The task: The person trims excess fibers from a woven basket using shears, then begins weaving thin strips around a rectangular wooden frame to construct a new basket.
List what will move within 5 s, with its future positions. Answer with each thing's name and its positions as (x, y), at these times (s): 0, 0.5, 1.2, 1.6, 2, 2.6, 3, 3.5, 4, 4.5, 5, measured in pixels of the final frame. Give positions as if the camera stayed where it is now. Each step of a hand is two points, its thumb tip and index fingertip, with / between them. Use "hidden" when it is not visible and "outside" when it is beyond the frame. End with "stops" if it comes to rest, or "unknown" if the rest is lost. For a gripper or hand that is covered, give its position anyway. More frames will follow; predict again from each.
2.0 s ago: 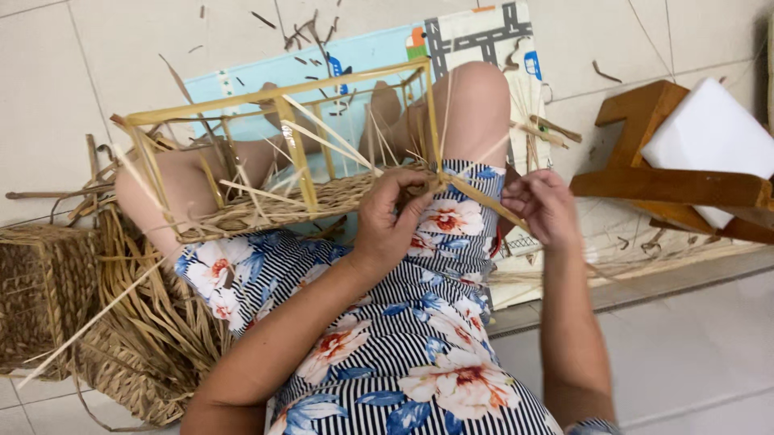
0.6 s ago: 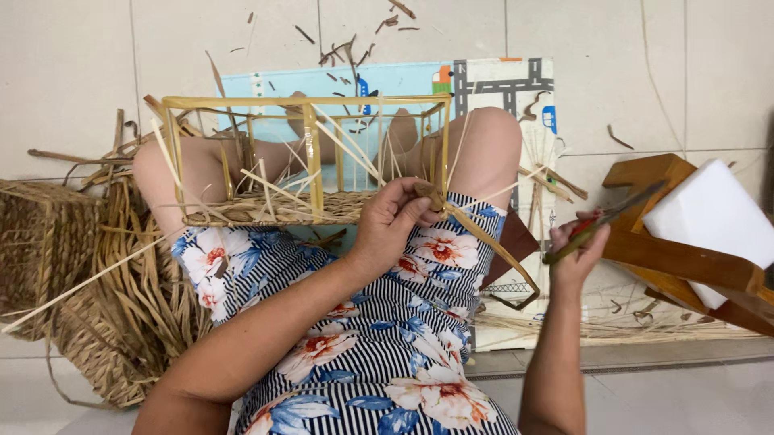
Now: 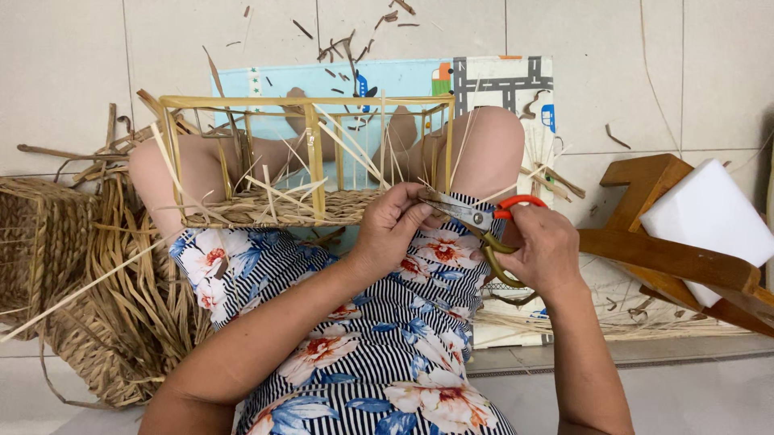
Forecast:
red-handled shears: (486, 225) (554, 228) (501, 280) stops
partly woven rectangular basket frame: (312, 163) (308, 157) (306, 158) (312, 162) (320, 161) (322, 160) (322, 162) (322, 163) (317, 164) (325, 160) (328, 156)
long dried fiber strip: (498, 256) (496, 242) (462, 212) (564, 272) (581, 274) (493, 323) (494, 299) (496, 312) (397, 324) (359, 243) (283, 269)
left hand: (427, 208)/(433, 199) (420, 212)/(425, 197) (398, 233)/(395, 224) (397, 243)/(395, 235) (388, 241)/(388, 240) (383, 234)/(384, 228) (407, 273)/(408, 269) (439, 228)/(440, 213) (414, 285)/(419, 265) (304, 272)/(305, 261) (394, 225)/(403, 213)
right hand: (473, 255)/(510, 224) (524, 232)/(538, 239) (484, 231)/(477, 211) (461, 214)/(472, 211) (465, 208)/(480, 208) (470, 241)/(460, 218) (456, 218)/(449, 201) (456, 231)/(445, 218) (430, 212)/(436, 207) (427, 209)/(419, 198) (439, 197)/(444, 188)

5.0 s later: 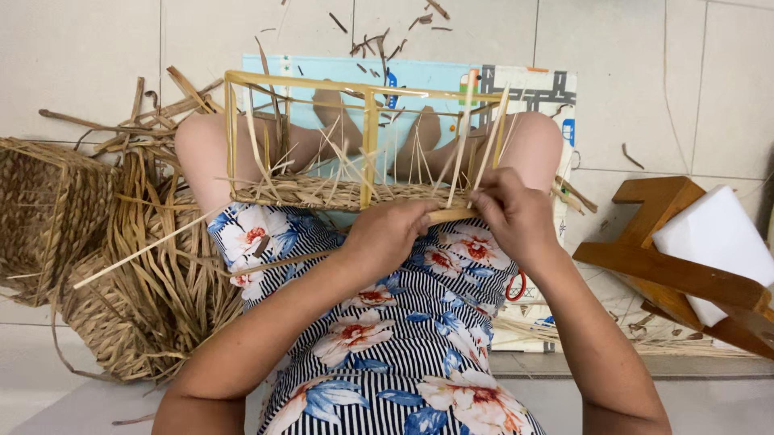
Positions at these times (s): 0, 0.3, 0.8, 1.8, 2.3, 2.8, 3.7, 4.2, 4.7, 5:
partly woven rectangular basket frame: (366, 147) (366, 147) (369, 144) (366, 144) (369, 149) (366, 145) (398, 152) (380, 144) stops
long dried fiber strip: (308, 256) (309, 254) (321, 262) (294, 291) (307, 292) (217, 325) (350, 272) stops
flat dried fiber strip: hidden hidden hidden hidden hidden hidden hidden (7, 173) (433, 268) (336, 242)
left hand: (426, 222)/(435, 211) (429, 218)/(433, 200) (437, 235)/(443, 225) (454, 239)/(462, 214) (448, 257)/(458, 231) (428, 226)/(428, 217) (203, 242)/(201, 242) (210, 299)/(221, 271) (267, 271)/(285, 251) (400, 283)/(403, 236)
right hand: (472, 198)/(476, 190) (449, 220)/(455, 204) (465, 211)/(470, 200) (473, 227)/(478, 220) (459, 208)/(460, 199) (460, 222)/(449, 210) (527, 221)/(534, 216) (411, 286)/(399, 260) (566, 301)/(557, 283) (463, 270)/(459, 265)

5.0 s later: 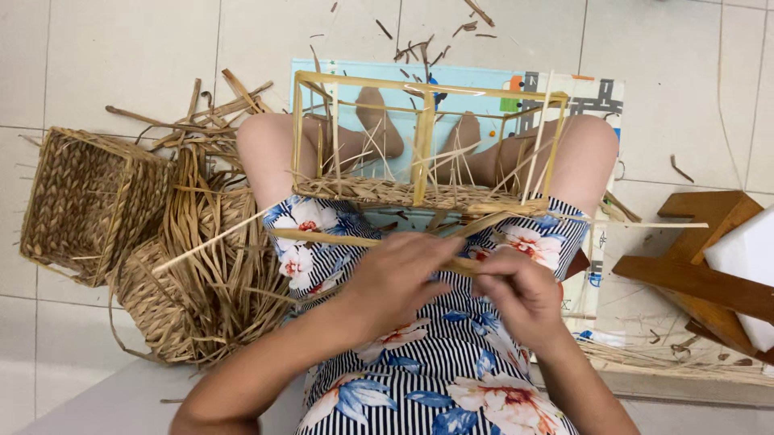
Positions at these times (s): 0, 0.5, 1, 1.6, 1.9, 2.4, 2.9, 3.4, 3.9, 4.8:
long dried fiber strip: (472, 228) hidden hidden hidden (481, 231) (430, 250) (371, 271) (322, 278) (332, 281) hidden
flat dried fiber strip: (375, 244) (362, 237) (363, 226) (364, 231) (381, 224) (333, 231) (369, 237) (338, 286) (363, 280) (327, 234)
left hand: (437, 287)/(444, 241) (482, 225)/(486, 218) (484, 220)/(486, 205) (477, 225)/(483, 208) (467, 259)/(464, 224) (449, 203)/(452, 197) (461, 283)/(479, 261) (466, 235)/(477, 206) (466, 276)/(476, 246) (430, 222)/(441, 206)
right hand: (500, 277)/(496, 272) (502, 235)/(505, 225) (493, 239)/(495, 227) (506, 194)/(505, 189) (505, 190)/(506, 192) (488, 201)/(498, 188) (486, 204)/(485, 195) (486, 216)/(492, 209) (469, 208)/(473, 200) (478, 196)/(472, 186)

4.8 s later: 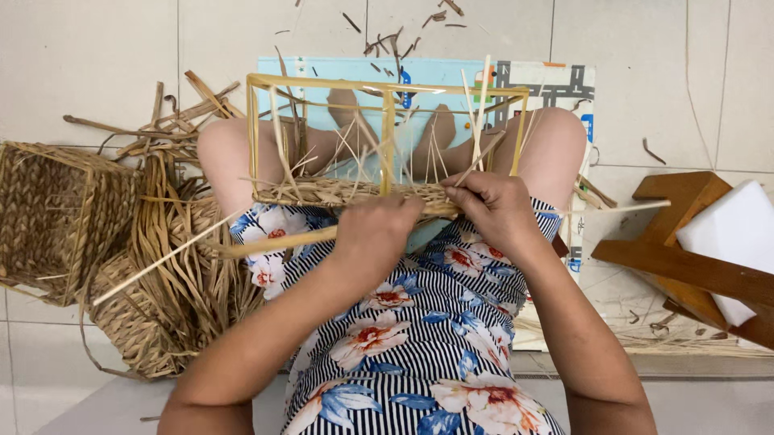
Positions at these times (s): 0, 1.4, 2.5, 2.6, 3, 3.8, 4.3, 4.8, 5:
long dried fiber strip: hidden (337, 218) (409, 223) (415, 220) (239, 251) hidden hidden (293, 269) (284, 244)
flat dried fiber strip: (302, 239) (324, 246) (301, 226) (307, 226) (275, 229) (332, 338) (199, 250) (318, 207) (290, 212)
left hand: (407, 221)/(416, 205) (417, 253)/(422, 233) (391, 225)/(395, 213) (398, 241)/(397, 221) (382, 205)/(383, 198) (419, 215)/(423, 204) (398, 225)/(401, 195) (384, 249)/(384, 222) (370, 212)/(373, 198)
right hand: (453, 192)/(446, 183) (441, 208)/(443, 198) (434, 191)/(430, 182) (435, 187)/(431, 179) (440, 189)/(443, 178) (433, 223)/(433, 212) (417, 219)/(409, 203) (413, 199)/(407, 186) (416, 200)/(410, 186)

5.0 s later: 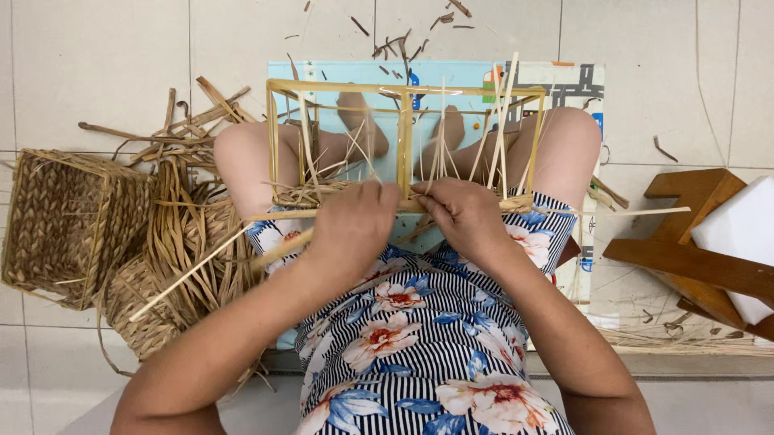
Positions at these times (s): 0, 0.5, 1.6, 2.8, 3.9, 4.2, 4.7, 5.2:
long dried fiber strip: (290, 245) (332, 188) (285, 245) (511, 124) (334, 226) (333, 243) (328, 247) (302, 247)
flat dried fiber strip: (296, 214) (350, 209) (401, 215) (399, 223) (344, 260) (334, 265) stops
left hand: (376, 213)/(379, 199) (312, 208)/(309, 194) (404, 140)/(408, 102) (389, 223)/(382, 210) (288, 259)/(291, 238) (251, 262)/(261, 257) (233, 264)/(243, 266) (196, 273)/(176, 246)
right hand: (422, 201)/(416, 187) (406, 206)/(413, 198) (416, 187)/(416, 181) (547, 121)/(574, 88) (403, 248)/(396, 222) (420, 209)/(415, 182) (427, 201)/(426, 182) (426, 205)/(419, 178)

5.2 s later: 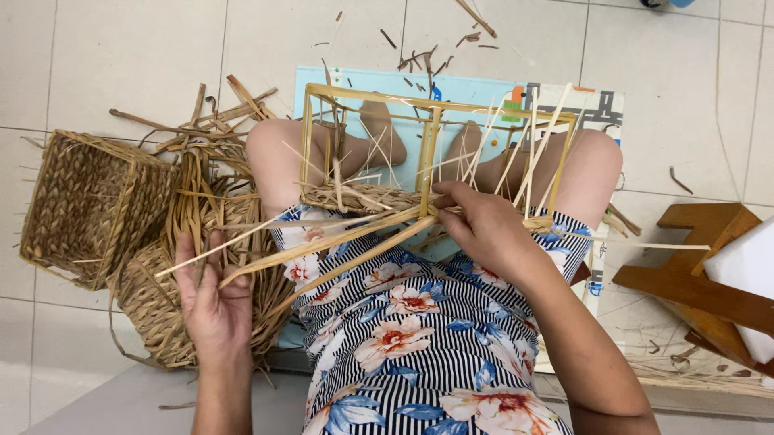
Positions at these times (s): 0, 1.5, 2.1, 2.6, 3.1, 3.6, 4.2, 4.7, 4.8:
partly woven rectangular basket frame: (432, 160) (438, 163) (435, 167) (435, 159) (445, 160) (452, 165) (455, 157) (453, 168) (450, 163)
long dried fiber strip: (314, 247) (218, 185) hidden hidden (408, 236) (370, 243) (194, 251) (330, 262) (330, 268)
flat dried fiber strip: (351, 263) (384, 237) (337, 341) (265, 222) (275, 224) (264, 233) (254, 226) hidden hidden
left hand: (210, 264)/(192, 237) (362, 266)/(364, 250) (414, 228)/(414, 219) (402, 257)/(404, 245) (391, 259)/(391, 239) (364, 269)/(371, 236) (316, 323)/(312, 290) (416, 231)/(419, 217) (409, 225)/(408, 217)
right hand: (443, 214)/(437, 188) (416, 218)/(426, 211) (424, 243)/(428, 233) (411, 221)/(409, 212) (422, 206)/(417, 198) (409, 230)/(413, 213) (409, 221)/(416, 213) (422, 241)/(422, 231) (423, 246)/(420, 235)

